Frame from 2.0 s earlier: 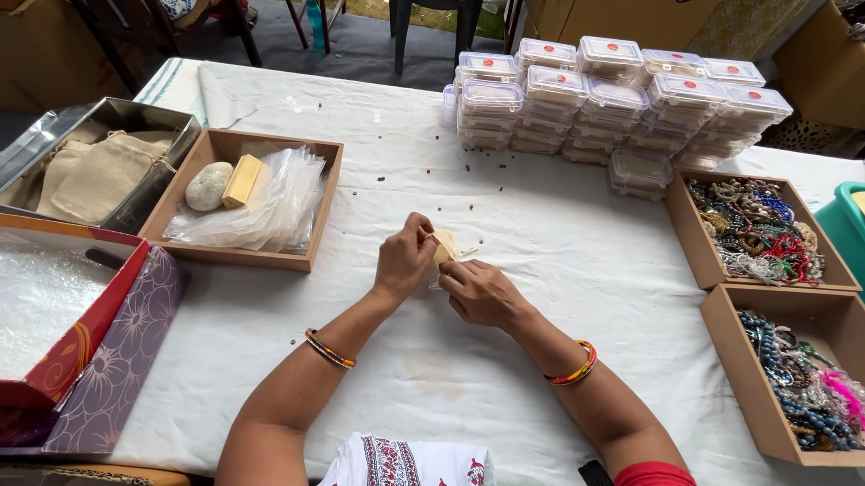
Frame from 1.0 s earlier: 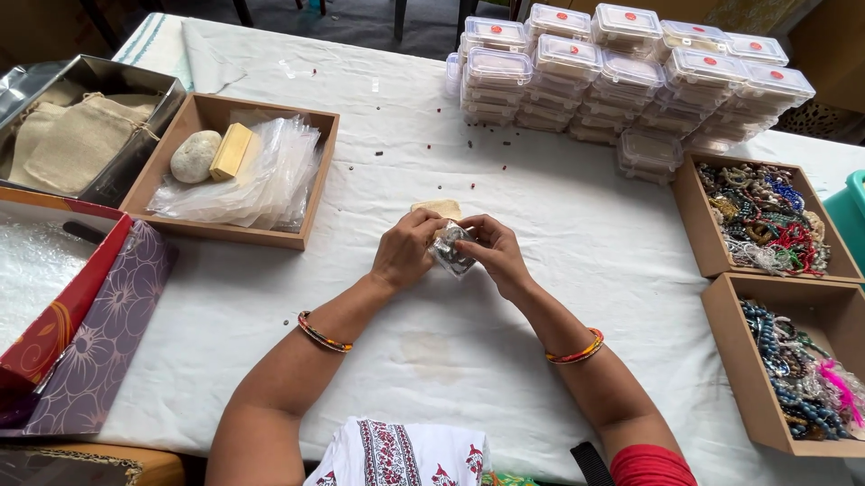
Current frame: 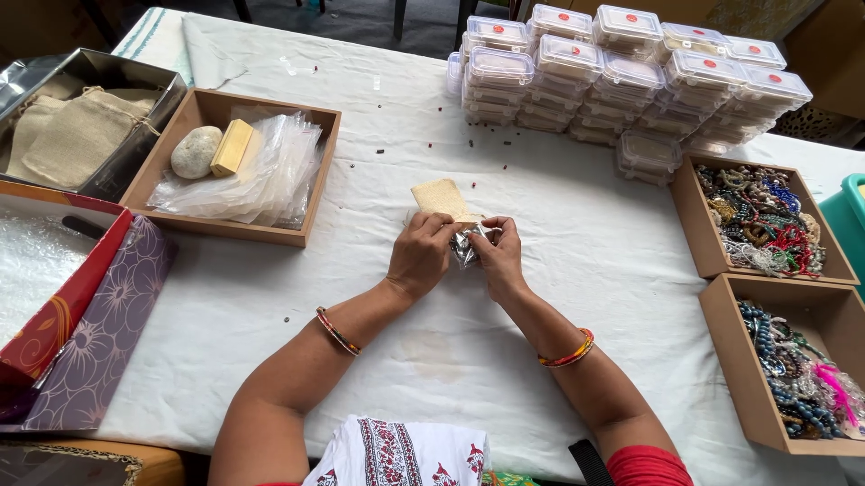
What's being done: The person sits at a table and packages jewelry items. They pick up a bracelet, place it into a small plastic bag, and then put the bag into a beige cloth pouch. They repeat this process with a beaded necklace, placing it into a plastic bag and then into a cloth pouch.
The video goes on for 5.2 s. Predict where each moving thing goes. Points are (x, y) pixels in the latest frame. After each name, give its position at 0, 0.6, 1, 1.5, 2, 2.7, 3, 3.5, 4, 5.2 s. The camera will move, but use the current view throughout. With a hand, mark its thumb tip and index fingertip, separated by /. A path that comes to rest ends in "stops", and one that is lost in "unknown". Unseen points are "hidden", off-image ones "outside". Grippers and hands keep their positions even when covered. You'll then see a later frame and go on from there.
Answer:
beige cloth drawstring pouch: (441, 203) (425, 214) (437, 205) (455, 194) (426, 201) (441, 197) (446, 200) (449, 207) (464, 217) (464, 221)
left hand: (447, 237)/(459, 223) (448, 235)/(443, 229) (448, 233)/(456, 221) (460, 237)/(446, 219) (446, 221)/(442, 214) (442, 215)/(454, 224) (451, 218)/(463, 224) (447, 213)/(431, 194) (451, 238)/(449, 226) (450, 243)/(447, 242)
right hand: (472, 234)/(483, 223) (461, 243)/(466, 235) (465, 237)/(464, 228) (483, 223)/(485, 215) (466, 233)/(477, 224) (472, 231)/(478, 226) (476, 228)/(486, 219) (456, 244)/(460, 217) (463, 238)/(478, 232) (466, 243)/(471, 230)

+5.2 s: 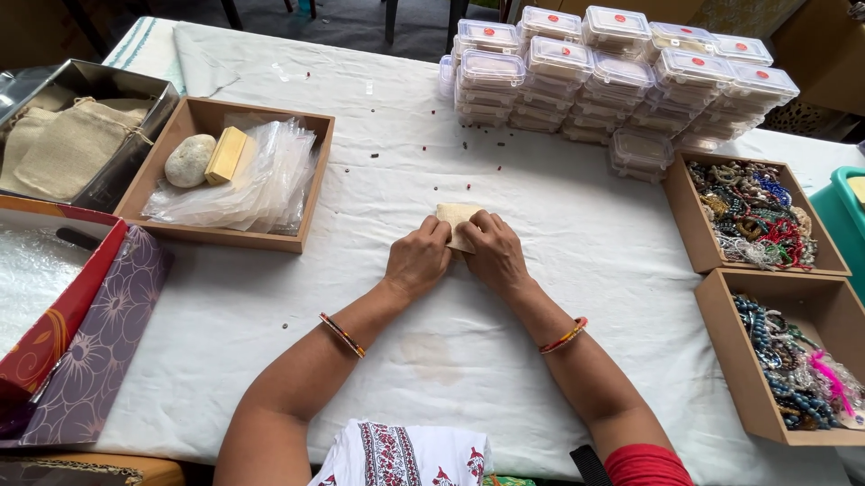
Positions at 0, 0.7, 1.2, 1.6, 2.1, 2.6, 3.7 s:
beige cloth drawstring pouch: (458, 223) (450, 231) (449, 235) (447, 237) (445, 238) (454, 235) (453, 238)
left hand: (445, 244)/(442, 243) (440, 245)/(442, 241) (441, 254)/(439, 243) (432, 254)/(434, 247) (429, 268)/(437, 259) (450, 245)/(449, 230) (443, 264)/(442, 246)
right hand: (461, 244)/(465, 232) (456, 249)/(458, 239) (452, 267)/(454, 241) (459, 255)/(458, 245) (452, 250)/(455, 245) (448, 265)/(454, 254) (457, 260)/(452, 250)

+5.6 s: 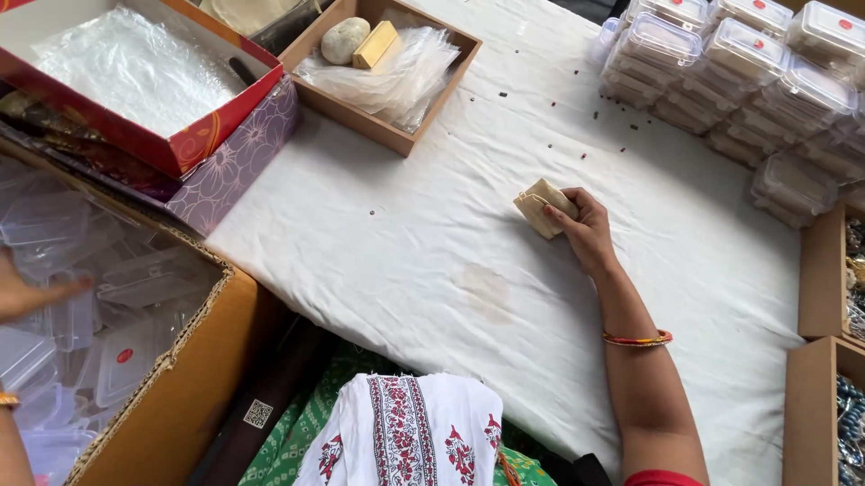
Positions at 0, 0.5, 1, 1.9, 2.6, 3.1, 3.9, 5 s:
beige cloth drawstring pouch: (545, 208) (548, 211) (565, 203) (554, 188) (562, 197) (560, 199) hidden hidden
clear plastic box with hinged lid: hidden hidden hidden (564, 174) (566, 185) (566, 196) (563, 184) (828, 159)
right hand: (548, 206)/(550, 197) (551, 209)/(553, 200) (569, 203)/(571, 197) (560, 199)/(565, 191) (597, 184)/(629, 159) (646, 177)/(636, 160) (560, 203)/(586, 169) (772, 160)/(803, 145)

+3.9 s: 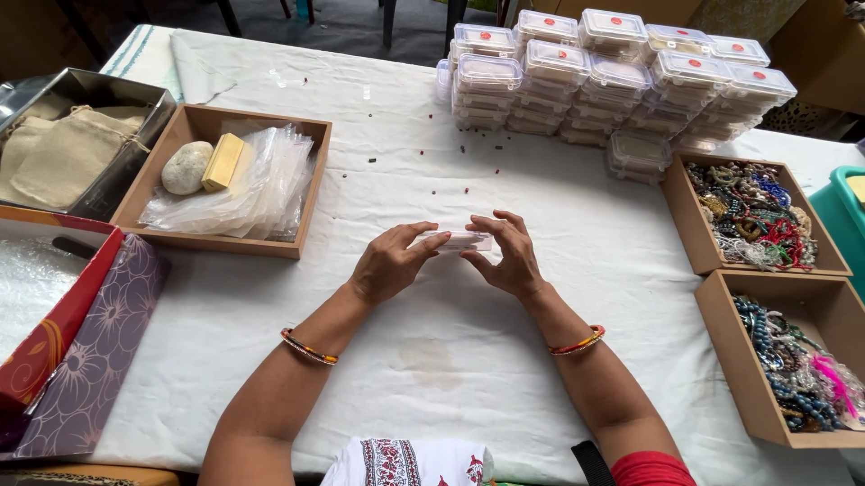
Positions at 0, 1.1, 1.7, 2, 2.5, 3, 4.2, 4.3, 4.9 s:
clear plastic box with hinged lid: (456, 243) (652, 137) stops
dark beaded necklace with orange tassel: hidden hidden hidden hidden hidden (832, 268) (429, 247) (436, 249) (429, 259)
left hand: (436, 251)/(449, 232) (452, 272)/(454, 241) (453, 271)/(455, 244) (455, 269)/(454, 244) (454, 268)/(453, 244) (452, 268)/(451, 244) (434, 220)/(437, 219) (435, 222)/(432, 226) (427, 225)/(435, 225)
right hand: (461, 255)/(470, 220) (614, 148)/(630, 130) (738, 208)/(763, 205) (768, 301)/(805, 270) (810, 328)/(830, 314) outside (434, 251)/(428, 218) (438, 231)/(434, 219) (427, 251)/(433, 247)

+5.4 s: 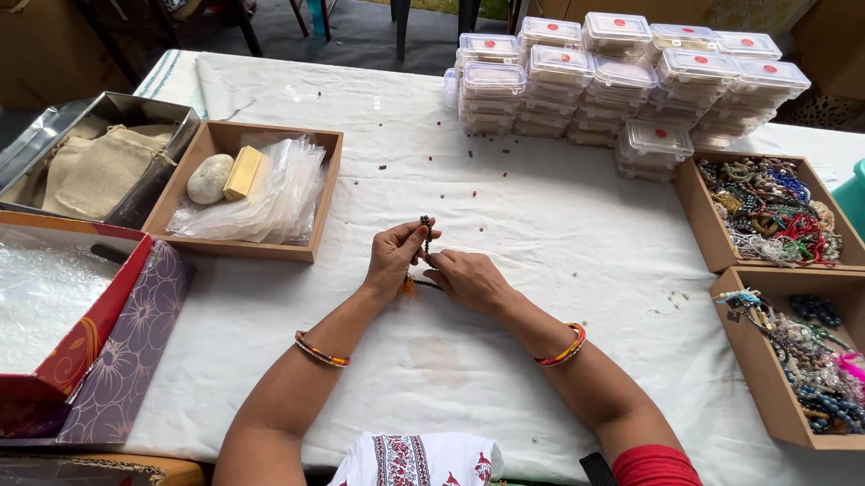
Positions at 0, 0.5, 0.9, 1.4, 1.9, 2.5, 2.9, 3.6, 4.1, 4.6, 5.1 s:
dark beaded necklace with orange tassel: (427, 251) (439, 262) (420, 243) (444, 247) (417, 225) (438, 246) (434, 240) (439, 250) (443, 252) (445, 260) (440, 252)
left hand: (427, 231)/(437, 229) (430, 234)/(444, 247) (416, 225)/(426, 209) (430, 241)/(449, 239) (425, 233)/(425, 204) (431, 259)/(441, 252) (431, 252)/(438, 243) (428, 256)/(444, 249) (435, 256)/(445, 256) (442, 265)/(446, 261) (436, 260)/(443, 254)
right hand: (428, 267)/(436, 262) (450, 236)/(456, 234) (431, 261)/(433, 249) (455, 231)/(458, 228) (440, 258)/(444, 246) (450, 240)/(448, 232) (446, 243)/(448, 233) (434, 260)/(436, 239) (439, 260)/(440, 244) (442, 266)/(443, 250) (436, 259)/(438, 240)

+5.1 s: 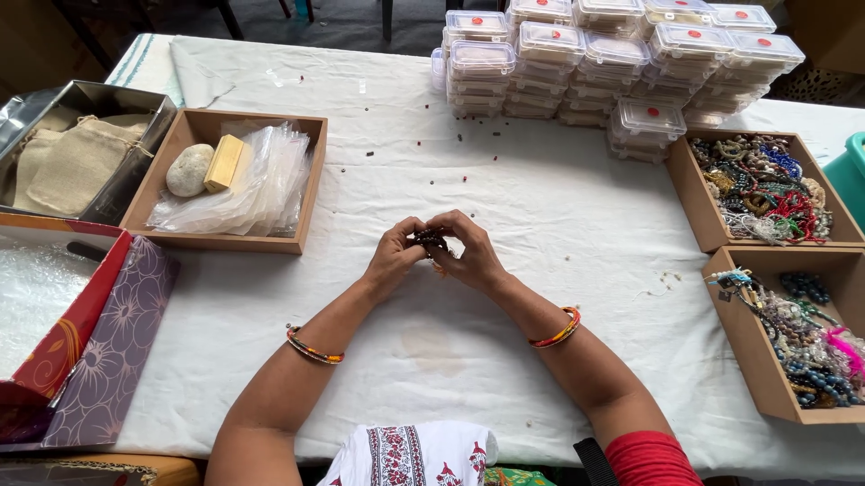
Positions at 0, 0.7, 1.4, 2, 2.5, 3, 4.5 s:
dark beaded necklace with orange tassel: (431, 240) (439, 231) (420, 222) (425, 224) (415, 220) (429, 221) (449, 229)
left hand: (427, 249)/(434, 243) (433, 233)/(436, 218) (415, 219)/(413, 203) (420, 223)/(420, 206) (413, 218)/(407, 202) (428, 225)/(425, 205) (220, 177)/(203, 163)
right hand: (427, 248)/(429, 229) (444, 228)/(452, 215) (444, 230)/(448, 223) (447, 224)/(440, 222) (453, 230)/(453, 221) (449, 217)/(446, 211) (456, 225)/(454, 215)

